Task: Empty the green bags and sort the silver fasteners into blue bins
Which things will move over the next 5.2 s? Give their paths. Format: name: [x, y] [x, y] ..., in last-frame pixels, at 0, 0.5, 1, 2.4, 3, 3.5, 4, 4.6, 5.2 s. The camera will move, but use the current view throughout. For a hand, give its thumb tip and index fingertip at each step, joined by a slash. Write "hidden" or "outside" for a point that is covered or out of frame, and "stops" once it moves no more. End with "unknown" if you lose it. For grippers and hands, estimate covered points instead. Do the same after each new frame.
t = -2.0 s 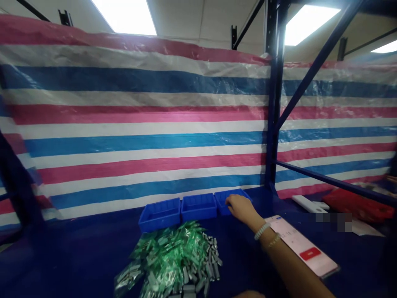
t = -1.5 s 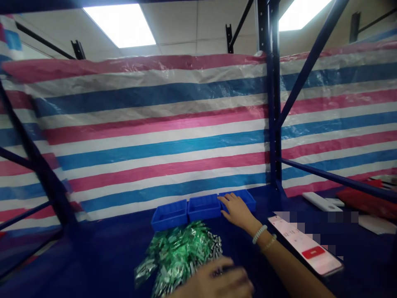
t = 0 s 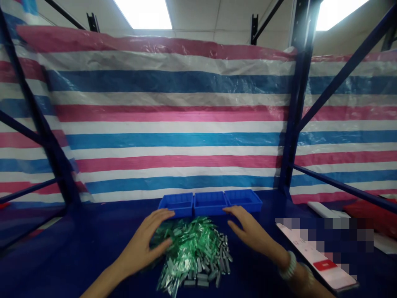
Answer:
pile of green plastic bags: [187, 244] [194, 248] [200, 245] [205, 239] [197, 240] [198, 244] [208, 250] [207, 241] [187, 238]
pile of silver fasteners: [212, 261] [203, 272] [207, 275] [209, 271] [229, 264] [229, 265] [220, 259] stops
left hand: [169, 238]/[173, 216] outside/[184, 234] outside/[197, 235] [195, 273]/[199, 237] outside/[226, 262] [210, 279]/[220, 225] [213, 264]/[224, 232] [216, 244]/[224, 230] [182, 226]/[184, 215]
right hand: [230, 221]/[222, 210] [209, 287]/[209, 226] [216, 286]/[209, 239] [214, 291]/[207, 274] [252, 253]/[235, 243] [242, 242]/[234, 239] [246, 228]/[238, 225] [247, 226]/[239, 221] [204, 218]/[199, 216]

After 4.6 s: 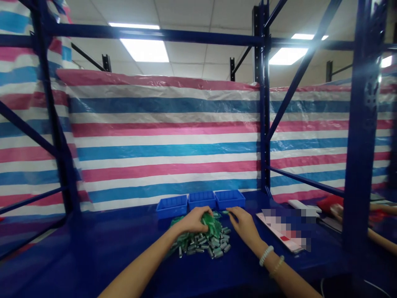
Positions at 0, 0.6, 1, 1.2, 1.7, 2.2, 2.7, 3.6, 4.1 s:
pile of green plastic bags: [198, 226] [183, 228] [188, 226] [189, 222] [180, 225] stops
silver fastener: hidden hidden hidden hidden [224, 235] [202, 217] [200, 217] [224, 196] [226, 198]
left hand: [206, 230]/[213, 219] [178, 220]/[180, 212] [185, 217]/[183, 206] [190, 221]/[191, 209] [195, 236]/[199, 230] [200, 212]/[201, 217] [196, 219]/[197, 215] [205, 237]/[210, 231] unknown
right hand: [231, 213]/[225, 211] [197, 212]/[192, 209] [226, 259]/[219, 254] [221, 254]/[218, 253] [220, 237]/[220, 235] [203, 219]/[201, 215] [203, 213]/[200, 223] [224, 194]/[225, 195] [236, 234]/[232, 233]

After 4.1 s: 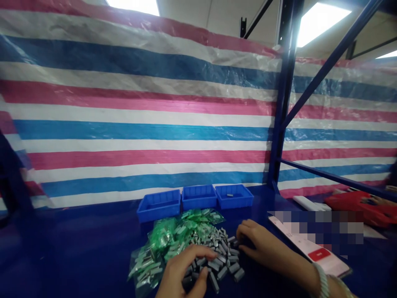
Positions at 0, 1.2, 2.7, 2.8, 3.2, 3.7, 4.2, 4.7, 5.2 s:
silver fastener: hidden [205, 237] hidden [241, 284] [230, 281] [238, 211] hidden hidden hidden
silver fastener: hidden hidden hidden hidden hidden hidden hidden [232, 240] [212, 239]
right hand: [245, 246]/[240, 245] [205, 240]/[198, 237] unknown

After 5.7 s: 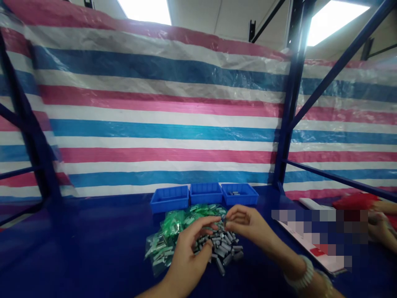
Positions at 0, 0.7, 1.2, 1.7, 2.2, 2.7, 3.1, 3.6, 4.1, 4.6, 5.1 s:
silver fastener: hidden [236, 246] [239, 247] [227, 239] [237, 218] hidden hidden hidden hidden hidden hidden
silver fastener: hidden hidden hidden hidden hidden [237, 247] [241, 245] [229, 241] [232, 240] [233, 192] hidden
left hand: [210, 243]/[221, 222] [211, 246]/[222, 232] [217, 251]/[226, 237] [222, 254]/[226, 236] [219, 248]/[224, 231] [213, 239]/[218, 227] [219, 254]/[226, 236] [222, 278]/[233, 248] [224, 278]/[234, 235] [216, 250]/[214, 221] [217, 252]/[217, 226]
right hand: [224, 224]/[226, 219] [250, 266]/[237, 260] [247, 251]/[242, 249] [225, 240]/[220, 239] [235, 220]/[234, 216] [240, 232]/[237, 229] [246, 247]/[241, 248] [230, 243]/[226, 244] [235, 255]/[233, 250] [235, 200]/[231, 196] [250, 233]/[244, 230]

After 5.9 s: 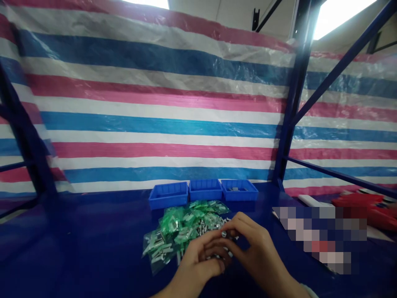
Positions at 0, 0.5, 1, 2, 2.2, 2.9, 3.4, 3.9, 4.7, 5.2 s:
silver fastener: hidden hidden hidden [212, 232] [215, 224] [219, 223] [235, 188] hidden hidden hidden
silver fastener: hidden hidden hidden hidden hidden hidden [229, 252] [228, 255] [219, 225] [223, 203]
left hand: [225, 270]/[231, 237] [217, 258]/[227, 230] [203, 238]/[212, 220] [197, 243]/[207, 226] [201, 249]/[211, 226] [199, 253]/[214, 224] [200, 246]/[210, 220] [200, 244]/[209, 222] [207, 258]/[214, 226] [204, 253]/[212, 223]
right hand: [224, 237]/[222, 237] [230, 237]/[226, 229] [231, 186]/[229, 182] [214, 235]/[210, 232] [216, 222]/[214, 221] [211, 234]/[214, 226] [235, 186]/[233, 181] [229, 261]/[227, 260] [217, 233]/[217, 227] [217, 207]/[220, 203]

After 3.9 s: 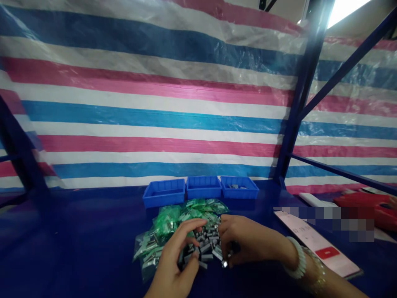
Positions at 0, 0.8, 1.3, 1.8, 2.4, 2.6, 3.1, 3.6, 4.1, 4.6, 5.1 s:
silver fastener: [226, 262] [217, 231] [222, 205] hidden hidden hidden hidden hidden hidden hidden hidden
silver fastener: hidden hidden hidden hidden hidden [224, 241] [215, 226] [210, 229] [212, 219] hidden hidden
left hand: [196, 250]/[207, 225] [203, 266]/[211, 230] [200, 260]/[209, 227] [196, 251]/[206, 225] [193, 250]/[202, 227] [195, 253]/[205, 228] [209, 270]/[213, 231] [206, 236]/[207, 232] [203, 246]/[207, 251] [199, 242]/[206, 245] [200, 249]/[208, 248]
right hand: [228, 267]/[225, 266] [214, 238]/[215, 232] [216, 208]/[219, 203] [221, 232]/[223, 228] [224, 260]/[227, 263] [227, 243]/[226, 247] [219, 228]/[215, 230] [211, 242]/[209, 230] [211, 223]/[210, 217] [222, 230]/[229, 228] [226, 251]/[227, 246]

